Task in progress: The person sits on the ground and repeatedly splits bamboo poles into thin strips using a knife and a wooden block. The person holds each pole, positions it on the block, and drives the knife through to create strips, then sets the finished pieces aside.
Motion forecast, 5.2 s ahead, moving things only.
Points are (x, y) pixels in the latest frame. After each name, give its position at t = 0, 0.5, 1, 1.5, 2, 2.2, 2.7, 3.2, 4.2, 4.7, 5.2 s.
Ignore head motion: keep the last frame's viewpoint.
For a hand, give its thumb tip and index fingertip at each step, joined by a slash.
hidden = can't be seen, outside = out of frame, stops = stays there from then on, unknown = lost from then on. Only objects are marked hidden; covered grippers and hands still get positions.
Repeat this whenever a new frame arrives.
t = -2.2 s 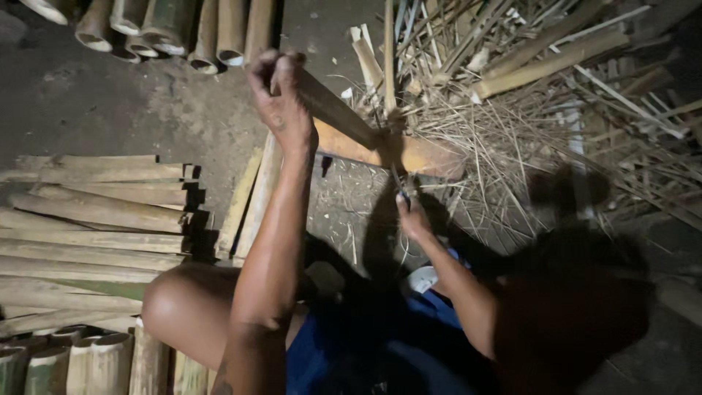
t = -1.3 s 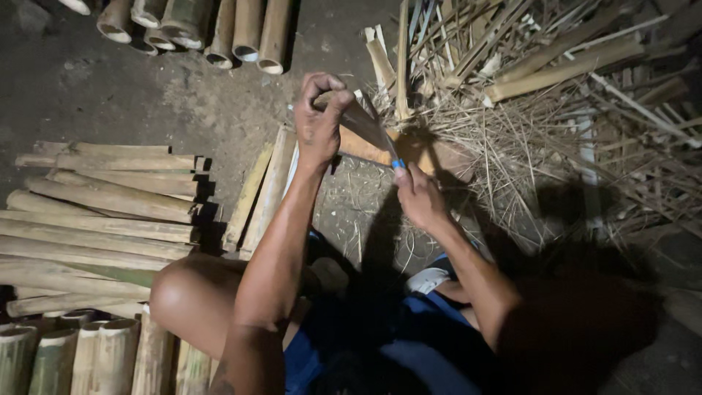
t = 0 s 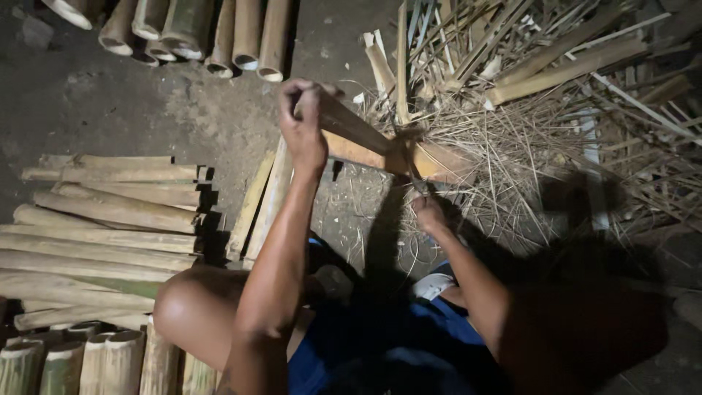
knife with blue handle: (412, 170) (372, 141) (404, 165) (366, 128) (403, 164) (399, 160) (401, 163) (398, 164) (394, 164) (401, 172) (387, 163)
pale split bamboo slat: (349, 125) (356, 114) (351, 113) (350, 112) (340, 112) (334, 107) (350, 89) (354, 112) (342, 124) (346, 110) (341, 115)
left hand: (309, 90)/(310, 81) (346, 99)/(334, 84) (345, 93)/(328, 86) (329, 75)/(317, 76) (325, 91)/(286, 82) (348, 118)/(335, 104) (361, 112)/(345, 98) (343, 82)/(347, 75) (298, 84)/(316, 84) (339, 88)/(301, 51) (337, 84)/(307, 65)
right hand: (415, 196)/(418, 204) (384, 182)/(387, 180) (404, 189)/(408, 187) (379, 164)/(380, 170) (409, 193)/(408, 209) (408, 194)/(405, 208) (412, 200)/(410, 218) (405, 196)/(407, 201) (397, 188)/(402, 184) (407, 196)/(405, 205) (391, 181)/(395, 183)

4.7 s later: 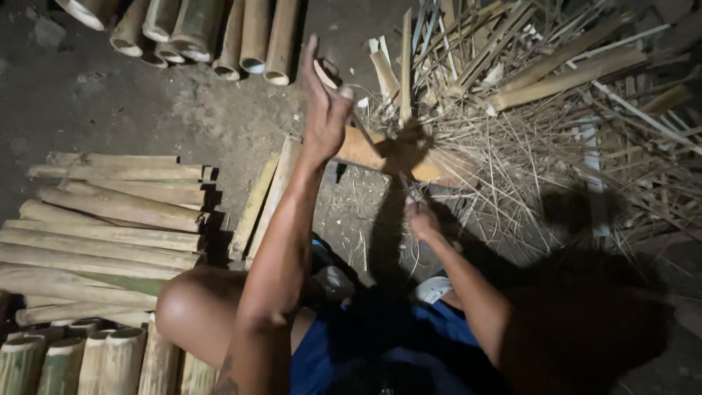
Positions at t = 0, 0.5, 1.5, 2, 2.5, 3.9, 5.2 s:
knife with blue handle: (405, 176) (391, 166) (393, 156) (348, 156) (273, 188) (250, 196) (459, 114)
pale split bamboo slat: (353, 114) (348, 120) (320, 120) (256, 109) (212, 180) (137, 176) (137, 176)
yellowish split bamboo slat: (253, 205) (253, 205) (253, 205) (253, 205) (253, 205) (271, 189) (418, 124)
left hand: (347, 93)/(311, 54) (345, 88)/(315, 68) (340, 127)/(331, 123) (281, 143)/(274, 142) (239, 199)/(223, 210) (247, 232)/(238, 227) (434, 155)/(432, 100)
right hand: (410, 200)/(408, 208) (394, 185)/(399, 187) (398, 189)/(399, 193) (373, 193)/(376, 209) (310, 215)/(319, 224) (288, 230)/(300, 226) (465, 190)/(481, 150)

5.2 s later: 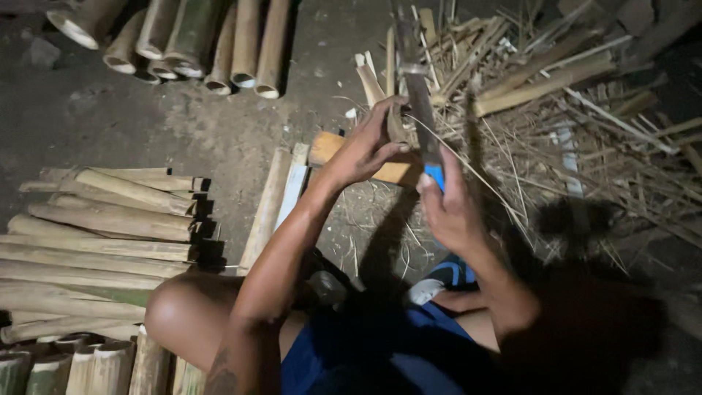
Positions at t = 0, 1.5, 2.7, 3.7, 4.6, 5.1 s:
knife with blue handle: (420, 110) (411, 105) (423, 78) (405, 138) (382, 129) (382, 153)
yellowish split bamboo slat: (397, 129) (407, 139) (406, 113) (405, 117) (364, 108) (350, 111)
left hand: (403, 150)/(397, 100) (411, 157)/(398, 112) outside (372, 34)/(346, 34) (368, 82)/(361, 73) (322, 57)/(334, 41)
right hand: (429, 179)/(441, 142) (425, 183)/(439, 166) (456, 135)/(466, 111) (421, 164)/(425, 141) (399, 154)/(404, 140) (390, 191)/(397, 173)

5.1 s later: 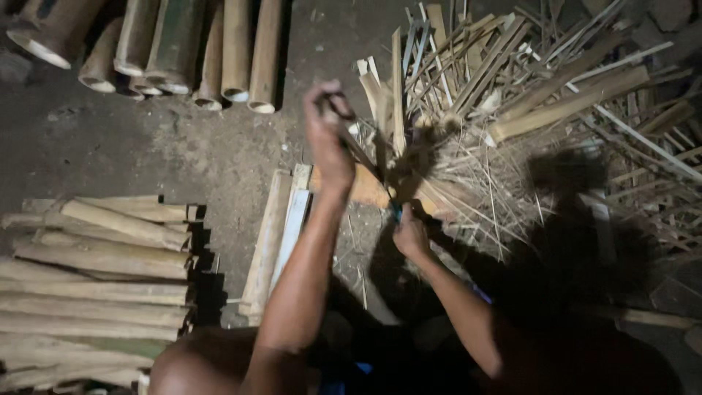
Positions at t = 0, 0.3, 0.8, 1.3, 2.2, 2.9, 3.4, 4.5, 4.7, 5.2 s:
knife with blue handle: (388, 181) (362, 155) (377, 172) (378, 184) (402, 156) (413, 109) (398, 190) (386, 186) (377, 189) (376, 184)
yellowish split bamboo slat: (353, 143) (322, 155) (347, 144) (322, 155) (363, 146) (374, 131) (352, 156) (362, 196) (354, 198) (348, 192)
splintered bamboo offcut: hidden hidden hidden hidden (440, 114) (437, 95) (407, 121) stops
left hand: (324, 115)/(336, 90) (254, 113)/(262, 108) (320, 101)/(316, 67) (276, 116)/(249, 82) (354, 106)/(329, 70) (364, 92)/(338, 61) (319, 103)/(308, 85) (353, 180)/(352, 171) (345, 170)/(341, 164) (338, 162)/(335, 158)
right hand: (399, 223)/(406, 202) (380, 222)/(388, 212) (385, 210)/(390, 192) (385, 220)/(387, 214) (406, 197)/(411, 184) (416, 168)/(420, 156) (405, 228)/(412, 216) (409, 235)/(405, 248) (406, 242)/(409, 232) (404, 238)/(404, 231)

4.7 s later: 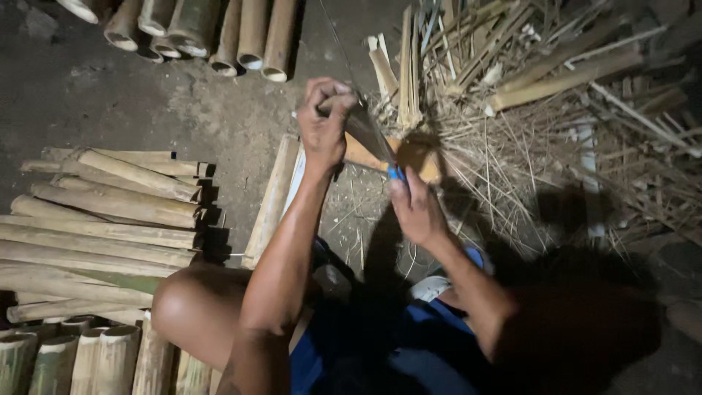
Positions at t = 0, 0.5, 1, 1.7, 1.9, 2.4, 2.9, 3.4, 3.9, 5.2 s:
knife with blue handle: (378, 134) (378, 138) (384, 138) (393, 157) (366, 147) (394, 164) (374, 133) (397, 159) (370, 121) (403, 162)
yellowish split bamboo slat: (358, 125) (352, 120) (363, 118) (354, 122) (350, 115) (348, 107) (357, 105) (360, 109) (357, 105) (352, 114)
left hand: (351, 97)/(347, 92) (345, 88)/(343, 87) (343, 79)/(343, 75) (323, 77)/(319, 72) (312, 75)/(308, 68) (326, 92)/(317, 54) (357, 85)/(350, 71) (357, 81)/(344, 76) (346, 69)/(333, 72) (323, 66)/(314, 67)
right hand: (402, 183)/(405, 179) (401, 188)/(401, 185) (395, 181)/(397, 183) (398, 188)/(402, 194) (374, 188)/(377, 188) (403, 190)/(403, 198) (388, 172)/(386, 183) (405, 185)/(409, 191) (383, 162)/(380, 168) (402, 180)/(404, 183)

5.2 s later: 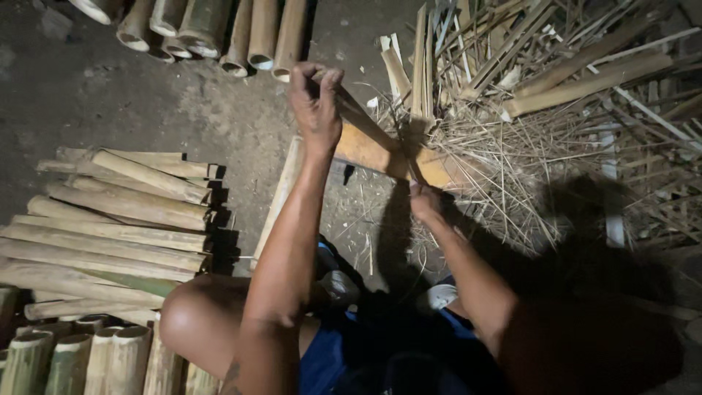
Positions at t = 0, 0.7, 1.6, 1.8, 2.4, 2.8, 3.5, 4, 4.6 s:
knife with blue handle: (411, 162) (463, 156) (415, 173) (414, 171) (402, 164) (383, 154) (409, 163) (376, 135) (405, 169)
yellowish split bamboo slat: (360, 118) (336, 119) (369, 108) (371, 125) (352, 130) (356, 127) (350, 130) (362, 117) (353, 120)
splintered bamboo offcut: (423, 68) (458, 68) (420, 75) stops
left hand: (331, 68)/(321, 69) (358, 129)/(345, 124) (384, 123)/(370, 123) (353, 86)/(354, 75) (301, 90)/(325, 91) (313, 84)/(338, 97) (289, 81)/(315, 85) (362, 88)/(338, 69) (340, 83)/(309, 66)
right hand: (410, 180)/(412, 184) (454, 182)/(454, 195) (421, 217)/(420, 218) (421, 204)/(423, 205) (405, 187)/(408, 188) (393, 196)/(397, 188) (411, 190)/(416, 188) (393, 188)/(393, 186) (407, 189)/(412, 187)

